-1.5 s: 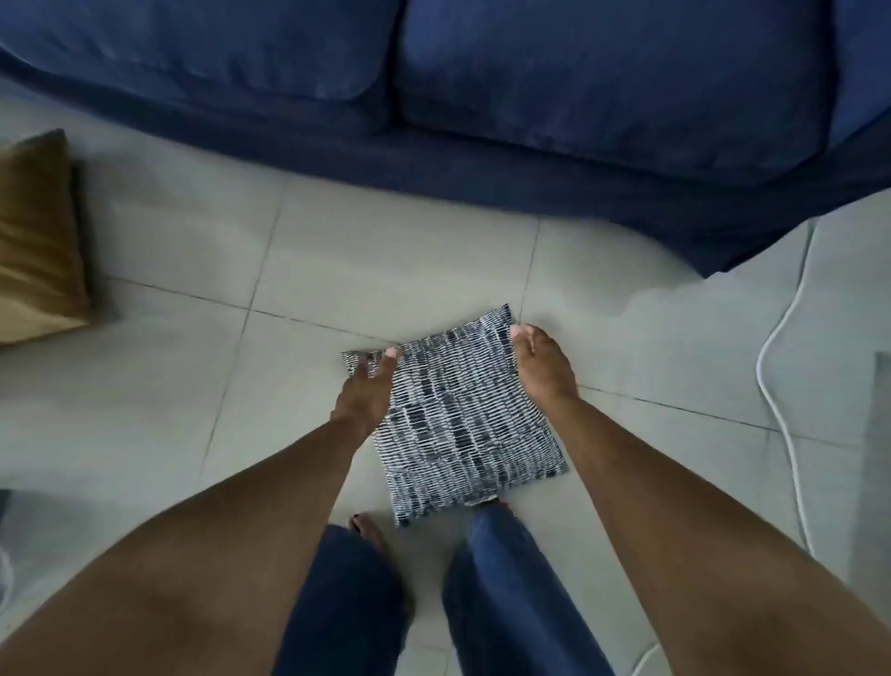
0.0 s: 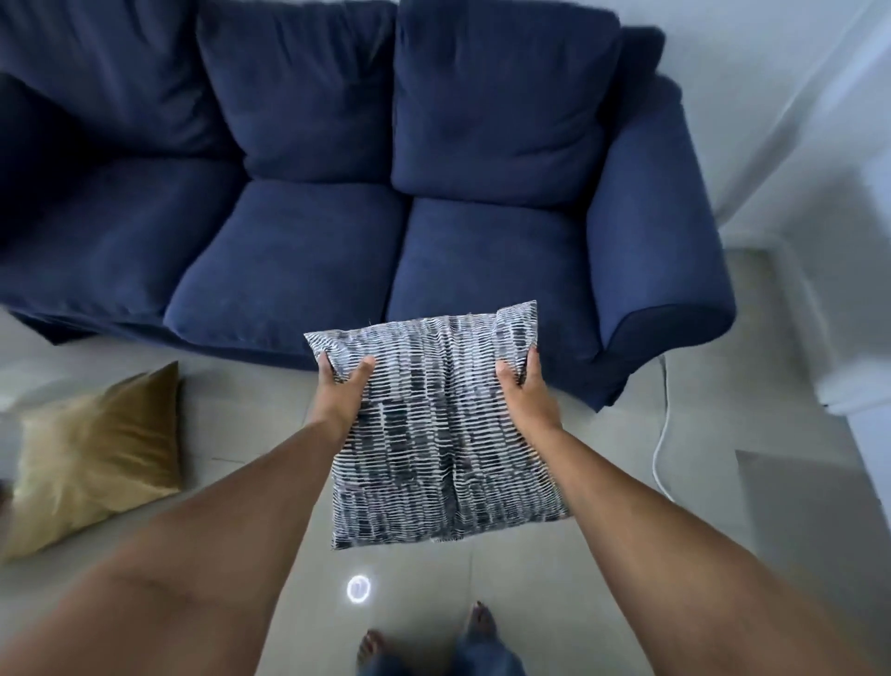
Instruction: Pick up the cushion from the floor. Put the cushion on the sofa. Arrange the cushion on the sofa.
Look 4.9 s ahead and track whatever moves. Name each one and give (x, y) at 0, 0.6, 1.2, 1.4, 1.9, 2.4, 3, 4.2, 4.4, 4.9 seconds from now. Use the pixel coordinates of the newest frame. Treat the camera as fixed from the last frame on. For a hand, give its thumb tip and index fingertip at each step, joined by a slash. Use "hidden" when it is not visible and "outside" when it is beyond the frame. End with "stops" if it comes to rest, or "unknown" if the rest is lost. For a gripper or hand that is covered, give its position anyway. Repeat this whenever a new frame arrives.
black and white patterned cushion: (440, 425) (478, 263) (470, 131) (469, 118) (480, 99) (490, 112) (494, 98) (492, 116) stops
left hand: (372, 352)/(325, 350) (410, 181)/(351, 162) (417, 59)/(371, 39) (421, 58)/(379, 39) (437, 73)/(400, 48) (447, 93)/(420, 72) (433, 46)/(435, 58) (459, 82)/(448, 68) (471, 78)/(459, 60) (472, 103)/(464, 84)
right hand: (502, 361)/(531, 343) (571, 195)/(615, 173) (564, 69)/(604, 58) (555, 62)/(589, 50) (544, 72)/(572, 66) (544, 100)/(575, 98) (573, 65)/(567, 84) (539, 93)/(551, 78) (530, 87)/(548, 68) (533, 110)/(551, 91)

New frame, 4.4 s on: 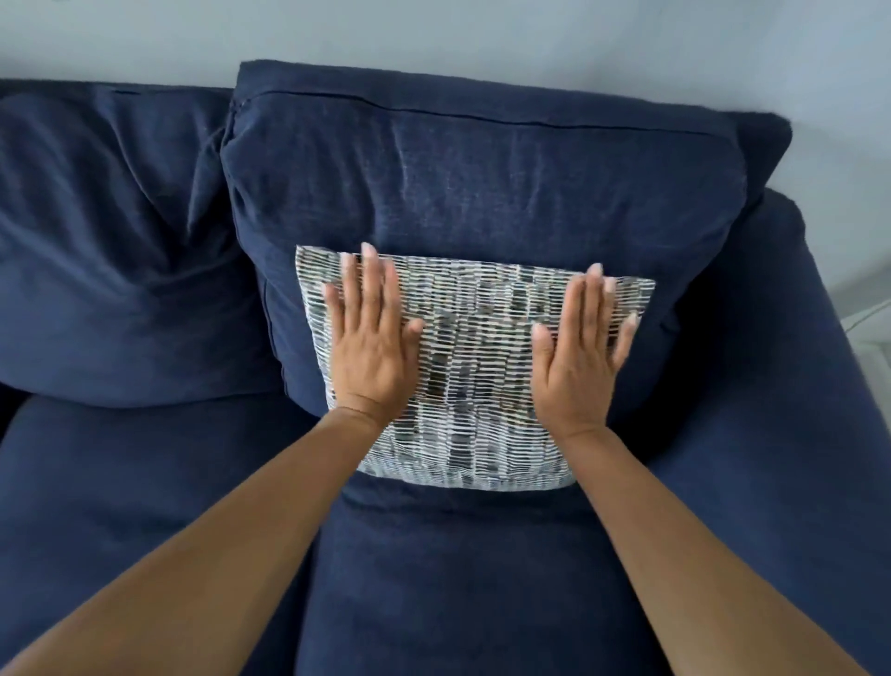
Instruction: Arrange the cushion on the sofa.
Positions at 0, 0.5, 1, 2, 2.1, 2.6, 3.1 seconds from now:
left hand: (412, 313)/(382, 263) (420, 361)/(398, 314) (403, 418)/(370, 372) (396, 464)/(383, 422) (416, 476)/(402, 430) (386, 411)/(365, 357) (374, 319)/(344, 266)
right hand: (548, 324)/(586, 281) (555, 364)/(593, 326) (561, 418)/(602, 387) (529, 480)/(540, 439) (512, 480)/(531, 437) (525, 407)/(546, 357) (561, 327)/(587, 284)

